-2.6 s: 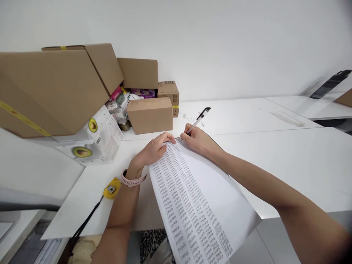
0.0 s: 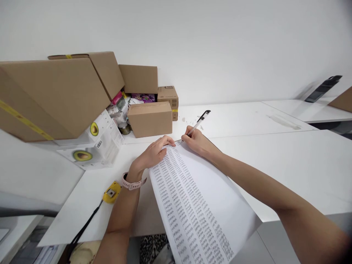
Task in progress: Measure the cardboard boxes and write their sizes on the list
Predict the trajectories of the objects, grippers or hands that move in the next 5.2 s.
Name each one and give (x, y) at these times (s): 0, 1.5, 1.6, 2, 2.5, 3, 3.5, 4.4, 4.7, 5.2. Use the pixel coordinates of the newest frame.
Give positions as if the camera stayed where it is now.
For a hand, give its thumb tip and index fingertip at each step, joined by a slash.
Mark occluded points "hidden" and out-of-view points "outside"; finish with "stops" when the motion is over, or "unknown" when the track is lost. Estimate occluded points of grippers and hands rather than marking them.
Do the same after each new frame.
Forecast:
printed paper list: (199, 204) (191, 189) (192, 191) (192, 189) (192, 189) (193, 193) (261, 175) (308, 225) stops
pen with black cap: (197, 124) hidden hidden (241, 178) (238, 199) stops
yellow tape measure: (112, 193) (112, 193) (112, 193) (113, 193) (114, 194) (131, 222) (145, 246) outside outside (133, 203)
left hand: (164, 150)/(173, 146) (167, 152)/(174, 146) (166, 154)/(173, 149) (138, 179)/(143, 168) (120, 199)/(112, 184) (128, 213)/(131, 199) (146, 238)/(143, 219) outside/(192, 238) outside/(160, 224) (139, 199)/(141, 189)

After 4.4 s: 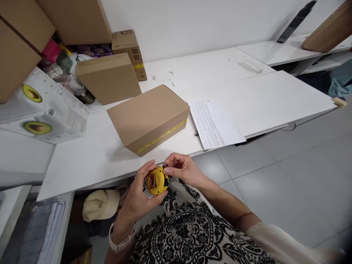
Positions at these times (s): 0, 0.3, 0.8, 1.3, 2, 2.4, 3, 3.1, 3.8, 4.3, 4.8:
yellow tape measure: (157, 180) (119, 176) (89, 150) (84, 147) (87, 145) (84, 143) (85, 137) (85, 136) (82, 137) (85, 158) (152, 186)
left hand: (162, 190)/(153, 161) (130, 177)/(124, 158) (98, 144)/(102, 138) (97, 141)/(104, 137) (98, 139)/(106, 136) (96, 137)/(103, 134) (96, 131)/(103, 129) (96, 130)/(102, 129) (95, 132)/(101, 129) (107, 159)/(102, 139) (172, 168)/(167, 150)
right hand: (162, 171)/(165, 167) (197, 116)/(198, 122) (180, 95)/(186, 100) (176, 102)/(178, 103) (175, 102)/(177, 103) (175, 102)/(177, 103) (167, 96)/(171, 97) (167, 95)/(170, 97) (167, 96)/(171, 98) (166, 73)/(174, 80) (109, 99)/(117, 100)

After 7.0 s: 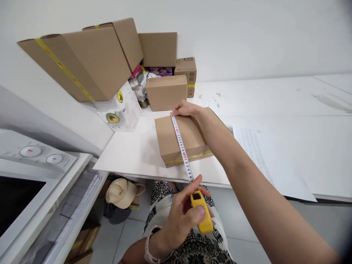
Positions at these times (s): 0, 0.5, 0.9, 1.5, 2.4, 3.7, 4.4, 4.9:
yellow tape measure: (201, 212) (201, 212) (184, 203) (188, 212) (140, 172) (189, 198) (186, 210) (194, 215)
cardboard box with yellow tape: (186, 138) (186, 138) (186, 138) (186, 138) (192, 152) (189, 145) stops
left hand: (203, 207)/(202, 177) (205, 209)/(203, 179) (194, 204)/(195, 186) (197, 199)/(193, 203) (138, 147)/(142, 155) (192, 166)/(201, 160) (188, 173)/(188, 157) (192, 177)/(188, 159)
right hand: (183, 114)/(181, 117) (183, 113)/(181, 116) (181, 92)/(187, 94) (224, 173)/(215, 171) (232, 145)/(231, 136) (181, 117)/(182, 115) (180, 117)/(184, 116) (178, 117)/(185, 117)

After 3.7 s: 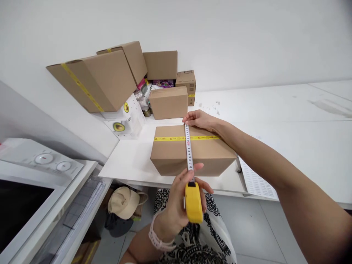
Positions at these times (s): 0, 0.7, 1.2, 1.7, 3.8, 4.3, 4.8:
printed paper list: (259, 182) (259, 182) (259, 182) (259, 182) (259, 182) (259, 182) (275, 166)
yellow tape measure: (193, 202) (190, 215) (198, 219) (199, 219) (141, 150) (150, 147) (151, 150)
cardboard box with yellow tape: (191, 150) (191, 150) (191, 150) (191, 150) (186, 136) (188, 143) (188, 143)
left hand: (195, 170)/(203, 164) (191, 177)/(191, 162) (195, 180)/(191, 164) (195, 181)/(191, 163) (140, 138)/(141, 142) (150, 141)/(150, 143) (152, 141)/(149, 139)
right hand: (184, 125)/(184, 123) (182, 124)/(186, 123) (180, 125)/(186, 124) (180, 121)/(186, 122) (216, 162)/(225, 140) (242, 163)/(241, 161) (245, 174)/(243, 170)

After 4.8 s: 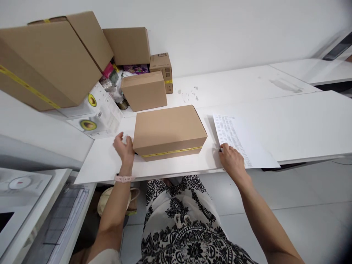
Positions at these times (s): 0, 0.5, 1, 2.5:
printed paper list: (244, 142) (253, 139) (281, 115) (147, 144)
pen with black cap: (219, 150) (219, 150) (219, 150) (200, 106)
left hand: (130, 137)/(127, 134) (222, 152)/(227, 149) (212, 151)/(216, 146) (157, 160)/(171, 153)
right hand: (223, 153)/(221, 150) (243, 153)/(236, 149) (264, 138)/(259, 133) (188, 97)/(188, 104)

